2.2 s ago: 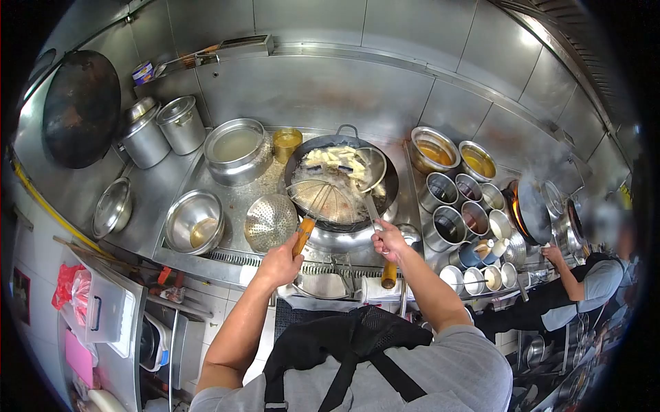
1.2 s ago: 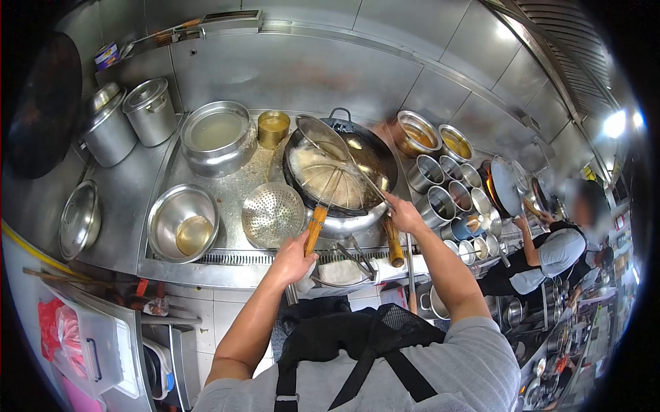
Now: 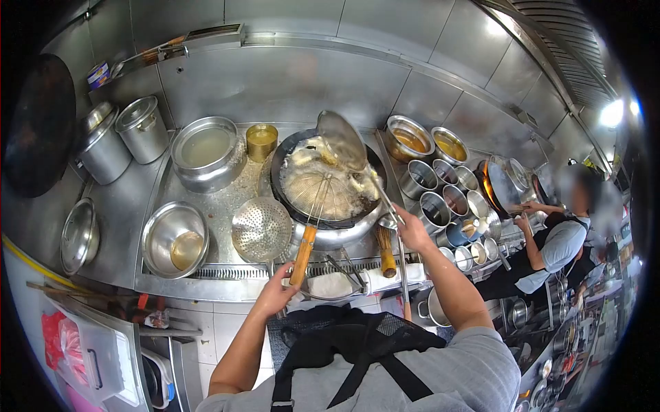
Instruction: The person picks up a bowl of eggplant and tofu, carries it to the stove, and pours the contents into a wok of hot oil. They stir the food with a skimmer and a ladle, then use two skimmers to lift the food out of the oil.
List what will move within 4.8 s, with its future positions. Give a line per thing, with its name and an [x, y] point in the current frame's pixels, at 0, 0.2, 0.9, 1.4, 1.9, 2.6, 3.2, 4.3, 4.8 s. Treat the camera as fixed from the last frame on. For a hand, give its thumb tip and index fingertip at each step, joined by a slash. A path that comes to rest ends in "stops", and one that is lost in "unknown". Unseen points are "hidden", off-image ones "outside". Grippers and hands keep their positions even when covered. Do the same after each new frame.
fine mesh skimmer with metal handle: [342, 142] [366, 131] [354, 129] [332, 139] [315, 140] [330, 141] [322, 142] [340, 129] [335, 139]
left hand: [300, 287]/[291, 264] [285, 295]/[273, 275] [297, 301]/[288, 284] [298, 292]/[289, 275] [299, 279]/[289, 265] [307, 265]/[302, 245] [323, 264]/[314, 245] [315, 280]/[302, 260] unknown
right hand: [398, 223]/[393, 202] [410, 208]/[406, 188] [401, 204]/[396, 188] [401, 209]/[393, 191] [396, 212]/[386, 192] [399, 216]/[389, 196] [396, 215]/[387, 196] [386, 209]/[381, 190] [372, 212]/[369, 195]

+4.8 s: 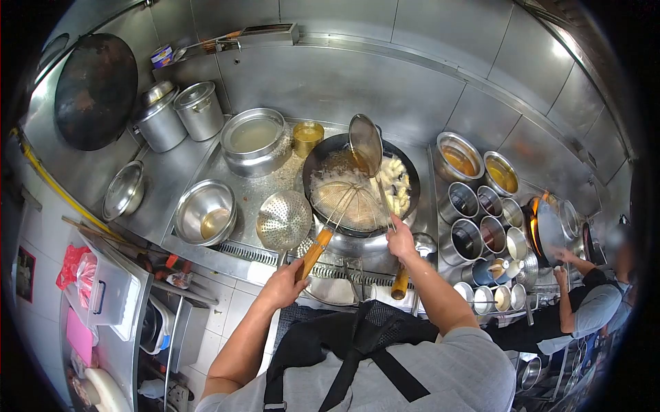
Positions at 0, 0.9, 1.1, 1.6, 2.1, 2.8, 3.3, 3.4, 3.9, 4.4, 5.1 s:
fine mesh skimmer with metal handle: [365, 145] [362, 142] [356, 108] [290, 114] [380, 98] [401, 160] [379, 156] [376, 171] [384, 159] [413, 154] [377, 164]
batch of eggplant pieces: [393, 181] [393, 181] [393, 181] [393, 181] [393, 181] [393, 181] [375, 173] [382, 175] [379, 164] [365, 164] [350, 152]
right hand: [390, 227]/[391, 208] [388, 221]/[388, 207] [377, 198]/[380, 179] [320, 158]/[320, 141] [401, 212]/[404, 193] [415, 247]/[417, 221] [428, 262]/[426, 231] [430, 276]/[427, 246] [437, 259]/[431, 231] [431, 248]/[436, 218] [396, 236]/[401, 214]

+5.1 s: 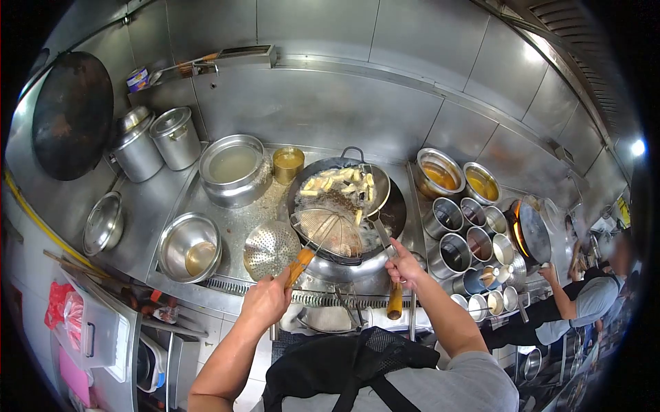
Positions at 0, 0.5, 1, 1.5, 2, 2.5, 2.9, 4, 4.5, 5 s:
fine mesh skimmer with metal handle: [365, 191] [342, 158] [364, 212] [344, 195] [344, 197] [392, 167] [388, 210] [379, 173] [382, 192] [381, 199]
batch of eggplant pieces: [341, 183] [332, 199] [332, 199] [333, 206] [353, 190] [358, 192] [358, 192] [390, 173] [391, 193] [388, 200]
left hand: [289, 290]/[286, 268] [291, 287]/[286, 267] [294, 281]/[289, 263] [304, 290]/[296, 266] [306, 292]/[298, 268] [304, 290]/[296, 267] [307, 291]/[298, 267] [321, 299]/[310, 276] [316, 304]/[305, 279] [313, 302]/[302, 279]
right hand: [390, 261]/[392, 238] [411, 247]/[400, 217] [453, 280]/[433, 255] [445, 253]/[420, 232] [430, 255]/[407, 233] [438, 247]/[431, 217] [408, 271]/[410, 249] [429, 255]/[424, 234] [419, 265]/[417, 246] [417, 269]/[415, 250]

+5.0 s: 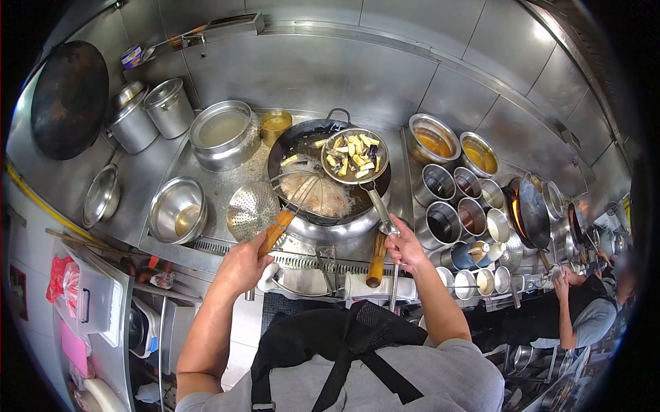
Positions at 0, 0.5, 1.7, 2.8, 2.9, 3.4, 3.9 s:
fine mesh skimmer with metal handle: [355, 157] [369, 157] [352, 157] [333, 122] [336, 123] [345, 148] [345, 142]
batch of eggplant pieces: [353, 154] [370, 156] [346, 152] [336, 119] [340, 118] [350, 148] [334, 153]
left hand: [269, 257]/[261, 233] [249, 235]/[245, 216] [259, 253]/[252, 232] [267, 257]/[258, 237] [269, 257]/[260, 236] [265, 255]/[259, 235] [262, 254]/[256, 232]
right hand: [391, 233]/[391, 213] [399, 234]/[401, 214] [380, 224]/[381, 205] [372, 216]/[372, 195] [370, 210]/[371, 190] [375, 222]/[376, 206] [393, 221]/[388, 201]

